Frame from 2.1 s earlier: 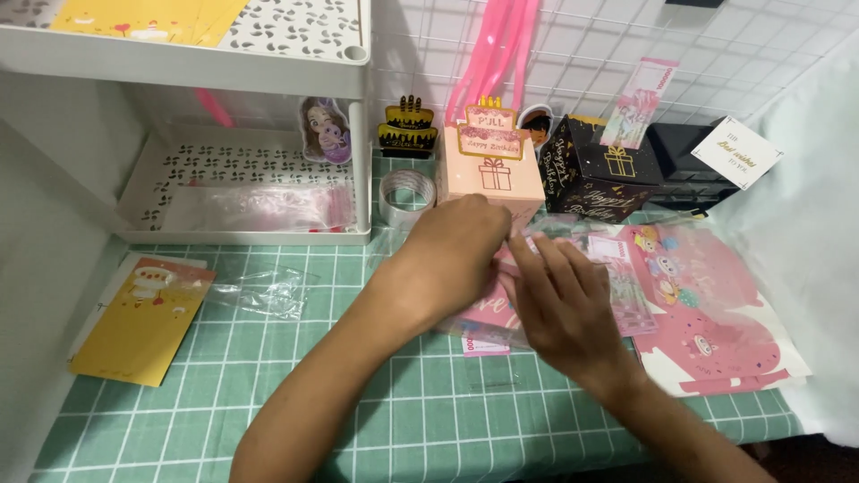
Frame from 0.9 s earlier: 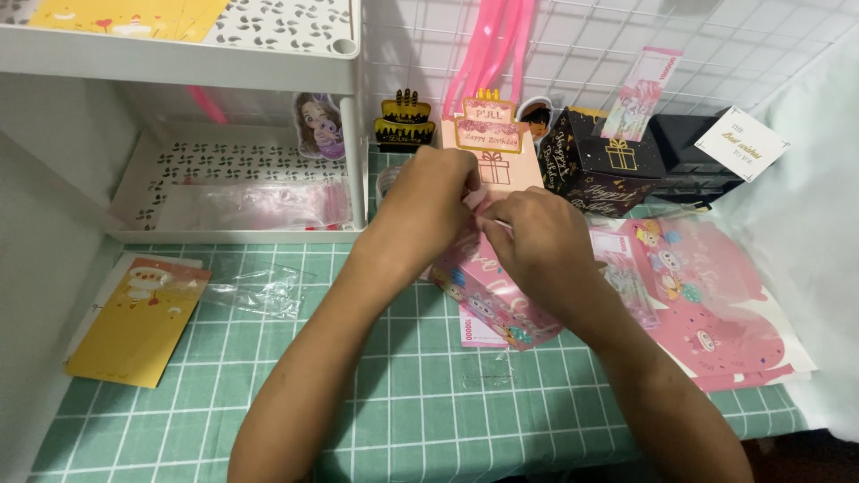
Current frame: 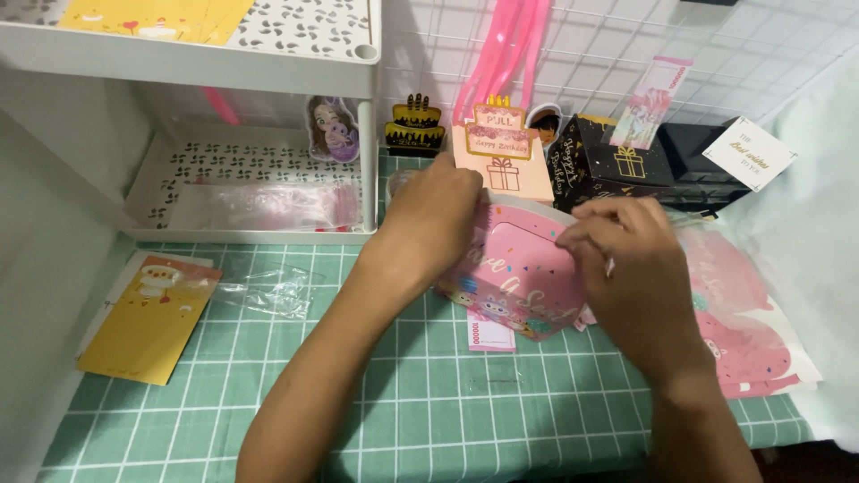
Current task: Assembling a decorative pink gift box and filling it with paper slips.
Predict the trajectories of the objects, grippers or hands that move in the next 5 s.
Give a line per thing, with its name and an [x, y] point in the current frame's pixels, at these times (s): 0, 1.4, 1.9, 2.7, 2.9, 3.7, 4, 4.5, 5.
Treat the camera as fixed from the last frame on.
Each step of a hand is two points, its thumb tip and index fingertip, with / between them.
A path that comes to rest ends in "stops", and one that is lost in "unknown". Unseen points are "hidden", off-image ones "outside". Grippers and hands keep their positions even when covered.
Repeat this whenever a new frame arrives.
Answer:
pink cartoon gift box with handle: [513, 268] [534, 283] [529, 279] [518, 286] [520, 286] [518, 291] [516, 292] [508, 300] [507, 301]
left hand: [457, 213]/[470, 209] [492, 267]/[501, 244] [506, 271]/[525, 238] [500, 279]/[512, 252] [489, 299]/[512, 251] [497, 293]/[513, 253] [497, 293]/[508, 265] [505, 308]/[499, 289] [489, 314]/[476, 283]
right hand: [574, 237]/[567, 244] [540, 271]/[551, 249] [548, 265]/[539, 255] [541, 291]/[538, 273] [543, 300]/[537, 278] [549, 304]/[541, 280] [542, 312]/[540, 291] [541, 310]/[529, 268] [533, 311]/[521, 266]

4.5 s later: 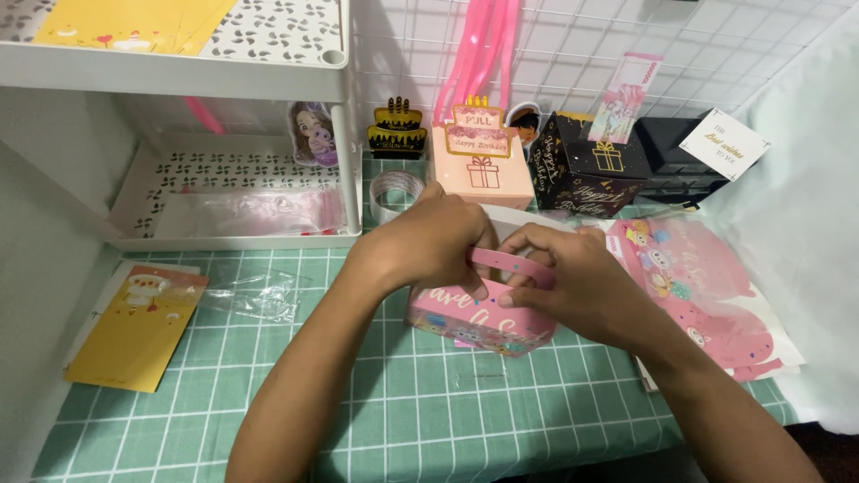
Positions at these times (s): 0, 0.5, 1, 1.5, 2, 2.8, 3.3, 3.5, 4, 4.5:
pink cartoon gift box with handle: [486, 295] [485, 296] [489, 289] [488, 253] stops
left hand: [483, 303]/[477, 285] [468, 309]/[454, 280] [509, 229]/[481, 253] [466, 201]/[468, 193] [476, 188]/[471, 192] [465, 212]/[467, 198] [468, 204]/[475, 198] [459, 205]/[469, 193] [466, 212]/[477, 200] [466, 177]/[465, 160]
right hand: [519, 303]/[506, 263] [512, 305]/[499, 261] [545, 238]/[551, 203] [526, 199]/[520, 184] [518, 190]/[508, 186] [512, 206]/[504, 198] [487, 203]/[489, 205] [505, 205]/[506, 202] [501, 205]/[505, 204] [523, 184]/[519, 172]

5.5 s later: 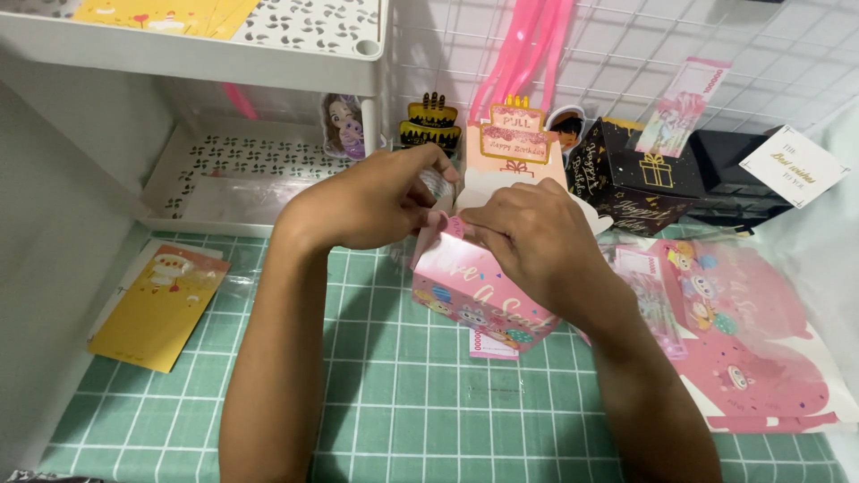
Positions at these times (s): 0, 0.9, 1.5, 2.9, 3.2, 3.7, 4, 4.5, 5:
pink cartoon gift box with handle: [483, 282] [480, 281] [480, 283] [481, 298] [480, 302] [482, 299] [484, 299] [471, 304] [467, 305]
left hand: [430, 219]/[448, 184] [428, 228]/[443, 231] [422, 210]/[432, 225] [443, 228]/[456, 211] [440, 247]/[464, 256] [431, 241]/[469, 253] [441, 225]/[473, 227] [434, 230]/[467, 224] [430, 223]/[447, 234]
right hand: [464, 228]/[460, 221] [457, 225]/[453, 222] [496, 209]/[500, 195] [511, 218]/[540, 254] [498, 227]/[486, 228] [495, 249]/[495, 208] [507, 244]/[519, 248] [456, 258]/[492, 267] [481, 242]/[518, 261]

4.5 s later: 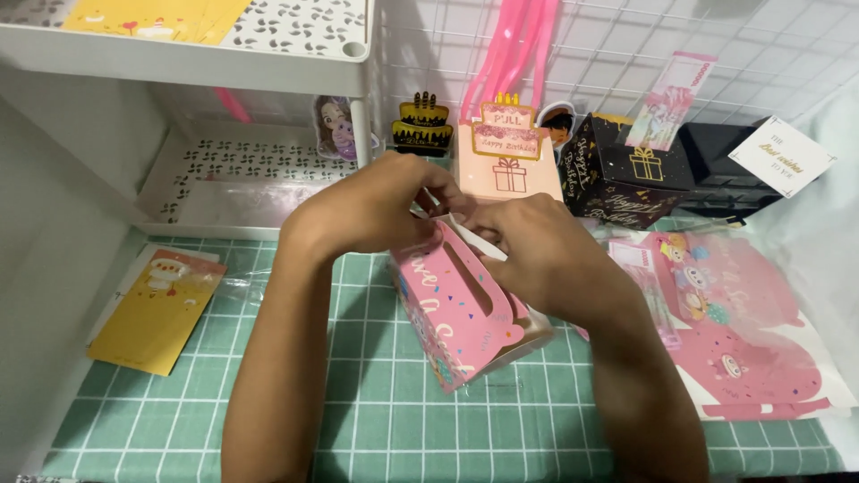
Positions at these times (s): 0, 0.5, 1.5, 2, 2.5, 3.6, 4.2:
pink cartoon gift box with handle: [464, 301] [460, 301] [456, 302] [462, 293] [466, 306] [478, 332] [486, 323]
left hand: [426, 228]/[458, 222] [422, 221]/[440, 232] [423, 215]/[428, 223] [399, 217]/[407, 230] [454, 262]/[480, 241] [492, 272]/[492, 289] [514, 279]/[532, 255]
right hand: [448, 255]/[484, 263] [472, 238]/[509, 257] [455, 231]/[474, 247] [477, 237]/[480, 240] [530, 325]/[570, 309] [490, 354]/[528, 308] [514, 335]/[545, 278]

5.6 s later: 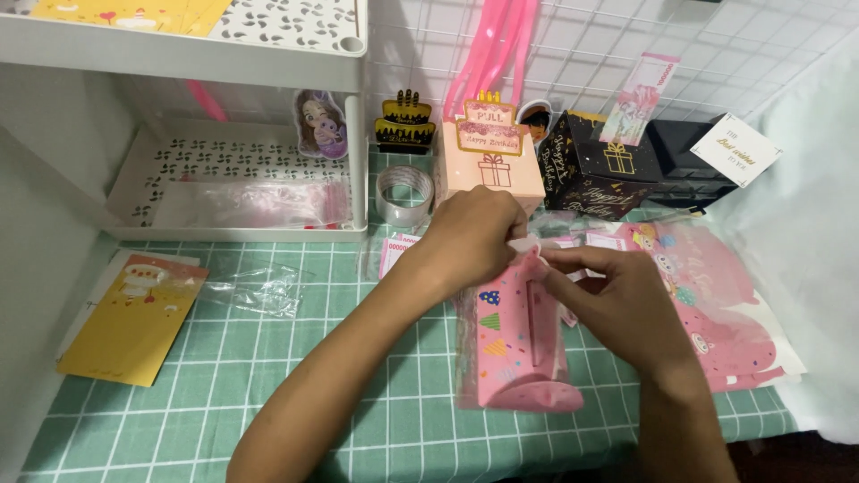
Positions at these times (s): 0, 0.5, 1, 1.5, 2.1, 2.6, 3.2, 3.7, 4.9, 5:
pink cartoon gift box with handle: [518, 329] [535, 296] [522, 295] [522, 289] [525, 285] [535, 289] [536, 290] [548, 280] [555, 285] [554, 285]
left hand: [508, 258]/[508, 248] [512, 229]/[507, 241] [500, 238]/[500, 242] [489, 221]/[487, 241] [495, 234]/[507, 234] [494, 237]/[506, 230] [499, 234]/[514, 231] [489, 229]/[493, 242] [544, 257]/[535, 259] [543, 256]/[533, 257]
right hand: [534, 274]/[536, 255] [529, 229]/[522, 214] [510, 230]/[507, 228] [517, 235]/[529, 210] [526, 228]/[537, 201] [529, 241]/[538, 219] [527, 238]/[537, 232] [632, 217]/[623, 227] [570, 278]/[566, 276] [571, 276]/[572, 277]

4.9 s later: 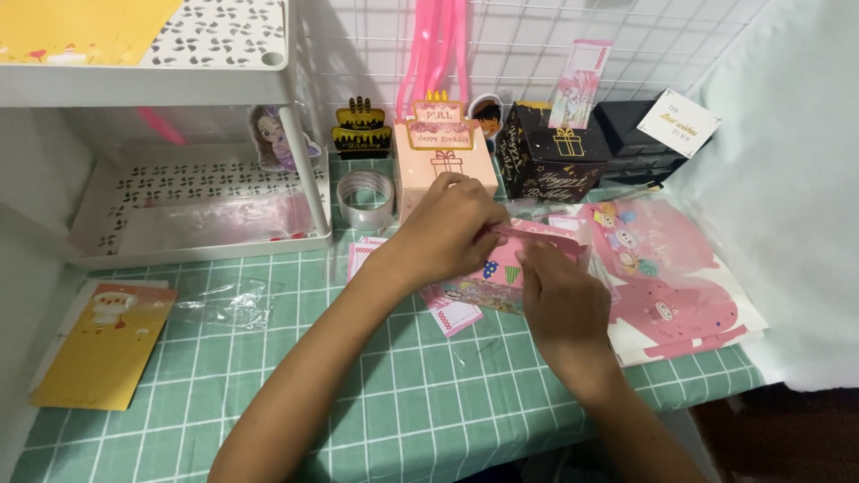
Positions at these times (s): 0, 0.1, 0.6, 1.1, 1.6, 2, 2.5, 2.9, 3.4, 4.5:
pink cartoon gift box with handle: [510, 267] [511, 267] [523, 268] [537, 268] [533, 271] [529, 273] [520, 274] [516, 278] [518, 272] [543, 237]
left hand: [497, 242]/[488, 244] [497, 241]/[487, 243] [513, 241]/[510, 232] [537, 247]/[539, 231] [541, 249]/[536, 242] [552, 250]/[550, 248] [546, 246]/[547, 244] [548, 254]/[550, 250] [550, 247]/[551, 245] [516, 181]/[503, 196]
right hand: [523, 259]/[522, 258] [524, 258]/[528, 258] [628, 249]/[628, 244] [597, 255]/[594, 242] [582, 251]/[585, 238] [578, 257]/[582, 245] [570, 267]/[573, 249] [577, 272]/[573, 257] [569, 279]/[586, 247] [569, 256]/[600, 203]

